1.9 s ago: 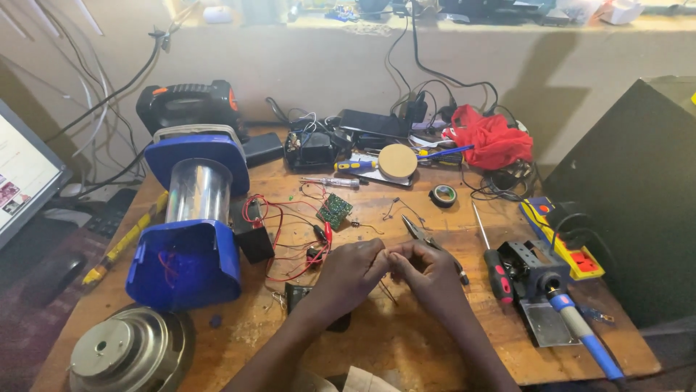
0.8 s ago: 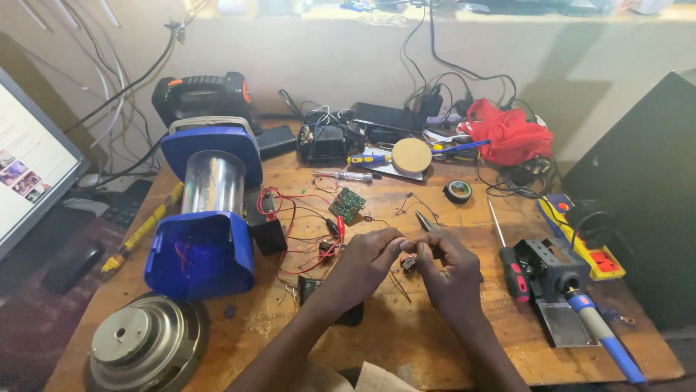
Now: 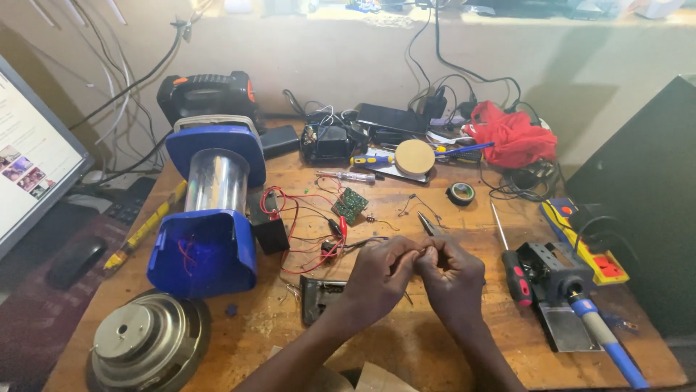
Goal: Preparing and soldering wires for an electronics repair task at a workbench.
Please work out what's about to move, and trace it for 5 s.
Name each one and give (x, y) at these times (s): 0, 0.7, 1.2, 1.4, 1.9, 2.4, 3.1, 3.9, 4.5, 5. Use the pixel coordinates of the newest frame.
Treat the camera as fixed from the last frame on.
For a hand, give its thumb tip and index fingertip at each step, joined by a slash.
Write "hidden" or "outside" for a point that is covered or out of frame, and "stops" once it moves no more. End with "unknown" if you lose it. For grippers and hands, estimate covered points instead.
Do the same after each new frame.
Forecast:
thin orange wire: (421, 249) (417, 244) (416, 245) (416, 246) (415, 248) (409, 243) (411, 245) (415, 246) (401, 239) (402, 239)
left hand: (416, 255)/(423, 254) (405, 250)/(412, 246) (403, 259)/(410, 257) (405, 260)/(403, 259) (402, 243)/(407, 244) (405, 241)/(402, 241) (390, 245)/(402, 245) (409, 247)/(403, 257) (395, 237)/(395, 243) (394, 251)/(393, 250)
right hand: (425, 252)/(420, 255) (427, 246)/(412, 247) (419, 258)/(411, 272) (419, 250)/(409, 274) (424, 245)/(406, 262) (416, 247)/(400, 245) (416, 249)/(403, 256) (424, 237)/(417, 246) (410, 237)/(404, 239) (403, 252)/(402, 257)

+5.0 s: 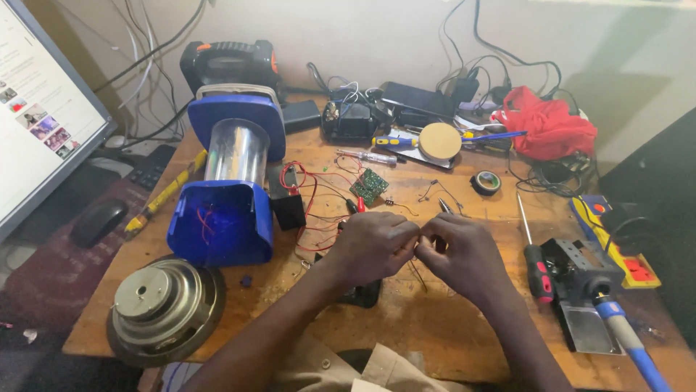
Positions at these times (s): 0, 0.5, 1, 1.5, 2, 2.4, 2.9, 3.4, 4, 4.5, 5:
thin orange wire: (425, 225) (426, 226) (431, 228) (422, 227) (421, 226) (421, 227) (421, 214) (414, 222) (422, 226) (411, 231) (433, 218)
left hand: (415, 236)/(414, 235) (420, 227)/(417, 233) (412, 224)/(415, 223) (413, 227)/(415, 227) (413, 230)/(413, 230) (411, 227)/(411, 231) (413, 214)/(414, 225) (405, 220)/(404, 233) (423, 221)/(423, 220) (404, 208)/(409, 206) (416, 222)/(411, 218)
right hand: (423, 238)/(422, 244) (431, 225)/(424, 229) (460, 207)/(457, 207) (428, 228)/(423, 232) (428, 228)/(425, 231) (425, 232)/(423, 237) (422, 228)/(429, 226) (429, 225)/(419, 229) (436, 223)/(426, 229) (422, 233)/(416, 243) (459, 231)/(459, 228)

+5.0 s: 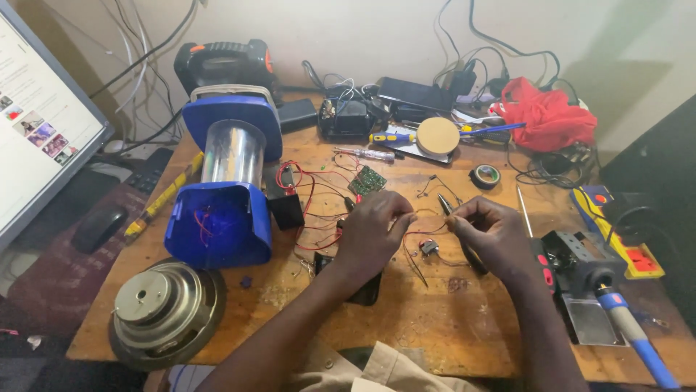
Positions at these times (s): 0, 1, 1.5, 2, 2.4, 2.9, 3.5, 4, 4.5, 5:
thin orange wire: (431, 213) (437, 227) (437, 214) (435, 214) (432, 214) (431, 220) (425, 218) (425, 225) (428, 215) (430, 215)
small black and silver potentiometer: (428, 247) (423, 208) (429, 216) (427, 216) (423, 216) (421, 228) (417, 225) (414, 225) (421, 220) (426, 222)
left hand: (414, 217)/(409, 214) (416, 211)/(425, 195) (421, 213)/(431, 201) (429, 221)/(431, 203) (418, 212)/(427, 202) (421, 220)/(427, 216) (417, 214)/(421, 210) (412, 209)/(419, 210) (417, 212)/(426, 203) (422, 223)/(427, 208)
right hand: (458, 226)/(457, 223) (452, 211)/(450, 205) (439, 218)/(448, 196) (431, 221)/(448, 200) (433, 219)/(446, 199) (433, 220)/(447, 201) (428, 222)/(447, 217) (420, 231)/(435, 234) (433, 219)/(435, 210) (437, 216)/(438, 214)

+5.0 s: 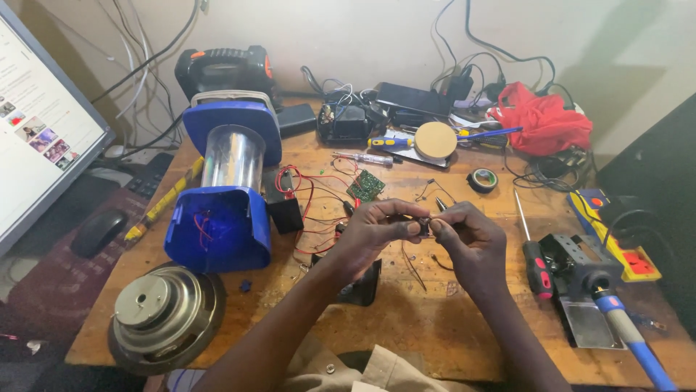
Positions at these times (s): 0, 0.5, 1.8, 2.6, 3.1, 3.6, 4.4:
left hand: (420, 228)/(424, 213) (424, 227)/(424, 212) (418, 225)/(418, 219) (416, 213)/(424, 205) (416, 218)/(424, 211) (415, 215)/(418, 210) (414, 224)/(417, 220)
right hand: (435, 221)/(435, 219) (439, 217)/(437, 221) (425, 231)/(427, 217) (437, 223)/(432, 211) (437, 224)/(436, 210) (439, 225)/(439, 214) (432, 233)/(427, 228)

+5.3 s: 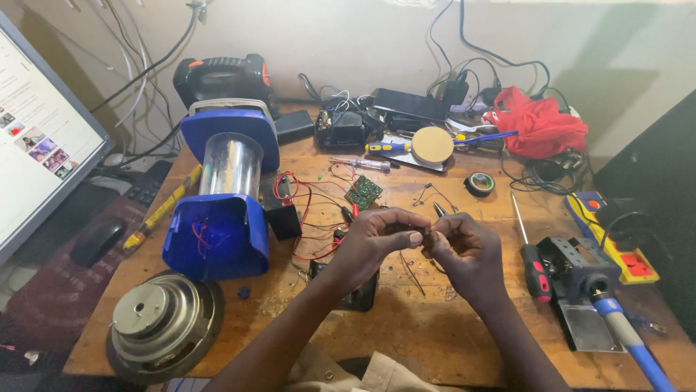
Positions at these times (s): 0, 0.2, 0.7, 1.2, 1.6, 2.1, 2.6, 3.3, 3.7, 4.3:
small black and silver potentiometer: (426, 237) (426, 239) (423, 239) (420, 240) (421, 235) (423, 229) (423, 221) (397, 222) (392, 221) (391, 218)
left hand: (423, 238)/(425, 222) (420, 237)/(425, 223) (418, 242)/(421, 221) (420, 240)/(419, 223) (420, 232)/(419, 225) (421, 227)/(420, 221) (417, 226)/(414, 227) (412, 228)/(413, 219) (413, 218)/(411, 218) (417, 218)/(417, 216)
right hand: (436, 235)/(433, 233) (433, 235)/(431, 234) (429, 239)/(427, 230) (426, 235)/(422, 230) (427, 231)/(428, 215) (432, 229)/(426, 221) (434, 225)/(428, 217) (432, 220)/(433, 226) (431, 227)/(422, 233) (430, 231)/(416, 242)

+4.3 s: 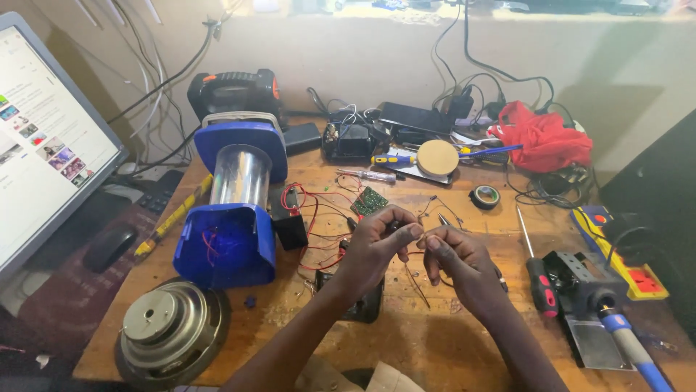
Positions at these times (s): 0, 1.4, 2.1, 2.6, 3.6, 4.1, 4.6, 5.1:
thin orange wire: (424, 235) (432, 255) (432, 244) (441, 241) (429, 251) (425, 246) stops
small black and silver potentiometer: (395, 228) (403, 239) (406, 239) (405, 240) (399, 246) (393, 241) (386, 262) hidden
left hand: (420, 227)/(420, 225) (427, 235)/(426, 237) (429, 236)/(428, 243) (429, 240)/(427, 246) (415, 248)/(413, 249) (418, 243)/(411, 232) (407, 251)/(399, 255) (421, 247)/(409, 248)
right hand: (433, 240)/(419, 251) (434, 242)/(431, 253) (438, 240)/(435, 250) (447, 235)/(445, 245) (438, 241)/(429, 247) (429, 244)/(424, 251) stops

